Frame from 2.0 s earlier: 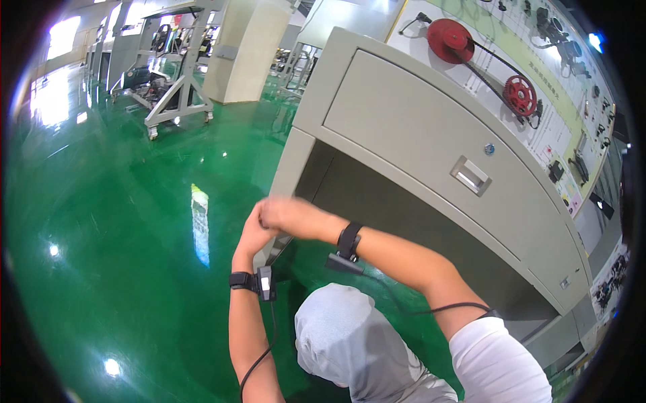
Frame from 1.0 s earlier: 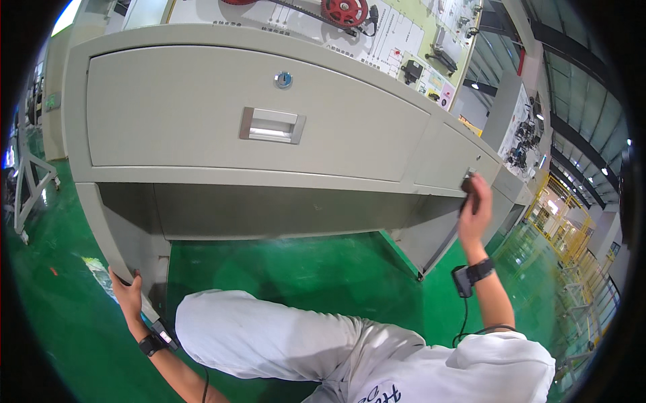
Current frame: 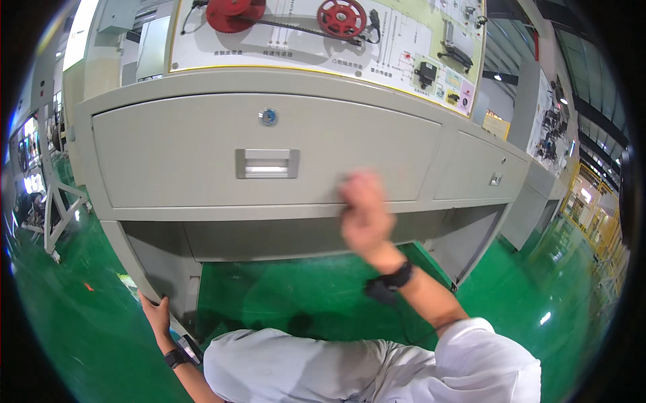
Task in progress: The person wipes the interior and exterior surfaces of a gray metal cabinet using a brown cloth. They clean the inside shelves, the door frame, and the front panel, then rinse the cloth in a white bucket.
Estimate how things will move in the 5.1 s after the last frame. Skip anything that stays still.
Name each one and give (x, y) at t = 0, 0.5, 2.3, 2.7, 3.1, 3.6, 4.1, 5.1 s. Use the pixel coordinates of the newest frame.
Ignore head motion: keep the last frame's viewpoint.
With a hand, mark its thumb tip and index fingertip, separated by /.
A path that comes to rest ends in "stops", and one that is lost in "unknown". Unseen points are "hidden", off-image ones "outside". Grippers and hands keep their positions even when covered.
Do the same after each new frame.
brown cloth: (346, 191) (446, 160) (415, 101) (234, 285) (198, 264) (208, 270) (214, 293) (273, 246)
left hand: (163, 297)/(139, 283) (164, 300)/(140, 284) (158, 310)/(137, 296) (152, 310)/(134, 297) (147, 310)/(129, 295) (150, 317)/(132, 302) (152, 317)/(133, 303) (147, 308)/(129, 293)
right hand: (356, 207)/(346, 190) (441, 165)/(446, 145) (410, 121)/(401, 87) (252, 283)/(211, 300) (208, 275)/(179, 287) (226, 294)/(195, 307) (246, 311)/(213, 322) (274, 269)/(260, 268)

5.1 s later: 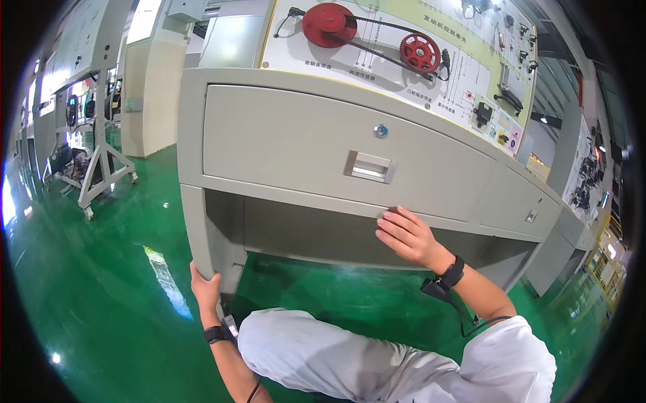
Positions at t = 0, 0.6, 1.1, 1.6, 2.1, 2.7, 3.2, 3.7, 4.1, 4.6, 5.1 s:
brown cloth: (390, 215) (433, 204) (443, 195) (354, 227) (410, 212) (449, 200) (418, 250) (383, 223) (407, 280) (433, 343) (431, 338)
left hand: (215, 274)/(198, 258) (225, 278)/(201, 264) (220, 275)/(199, 259) (218, 257)/(198, 242) (244, 252)/(225, 235) (243, 288)/(218, 276) (341, 258)/(327, 243) unknown
right hand: (385, 234)/(378, 230) (428, 216)/(423, 208) (439, 201)/(434, 192) (362, 247)/(355, 242) (420, 234)/(418, 227) (450, 211)/(453, 200) (422, 255)/(422, 248) (378, 224)/(382, 220) (401, 280)/(412, 284) (426, 350)/(411, 358) (435, 329)/(429, 350)

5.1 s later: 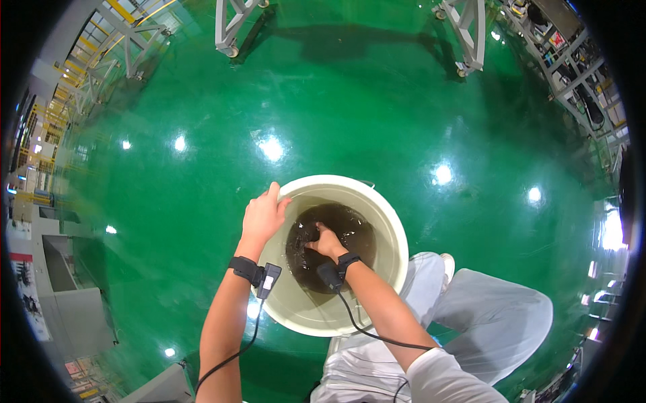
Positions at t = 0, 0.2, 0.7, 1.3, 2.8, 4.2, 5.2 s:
brown cloth: (310, 235) (319, 236) (318, 224) (332, 229) (337, 239) (338, 246) (333, 249)
left hand: (287, 198)/(273, 194) (293, 188)/(281, 183) (312, 221)/(304, 221) (319, 216)/(317, 213) (333, 228)/(329, 236) (312, 227)/(307, 228) (312, 227)/(310, 228)
right hand: (305, 244)/(313, 222) (316, 232)/(321, 230) (321, 208)/(327, 207) (338, 210)/(339, 212) (335, 229)/(335, 233) (355, 221)/(362, 228) (335, 228)/(343, 233)

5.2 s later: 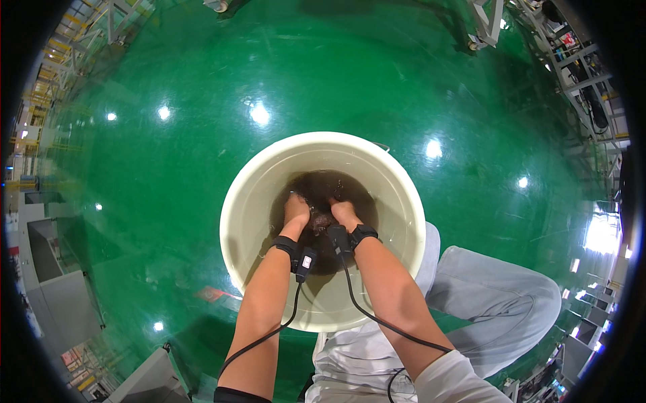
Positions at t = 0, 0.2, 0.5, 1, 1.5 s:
brown cloth: (321, 219) (320, 214) (320, 215) (323, 197) (323, 171)
left hand: (300, 195)/(298, 197) (293, 195)/(290, 198) (294, 198)/(291, 202) (297, 184)/(291, 187) (296, 161)/(290, 164)
right hand: (323, 197)/(331, 202) (330, 194)/(338, 205) (334, 193)/(343, 201) (350, 178)/(352, 181) (351, 158)/(353, 160)

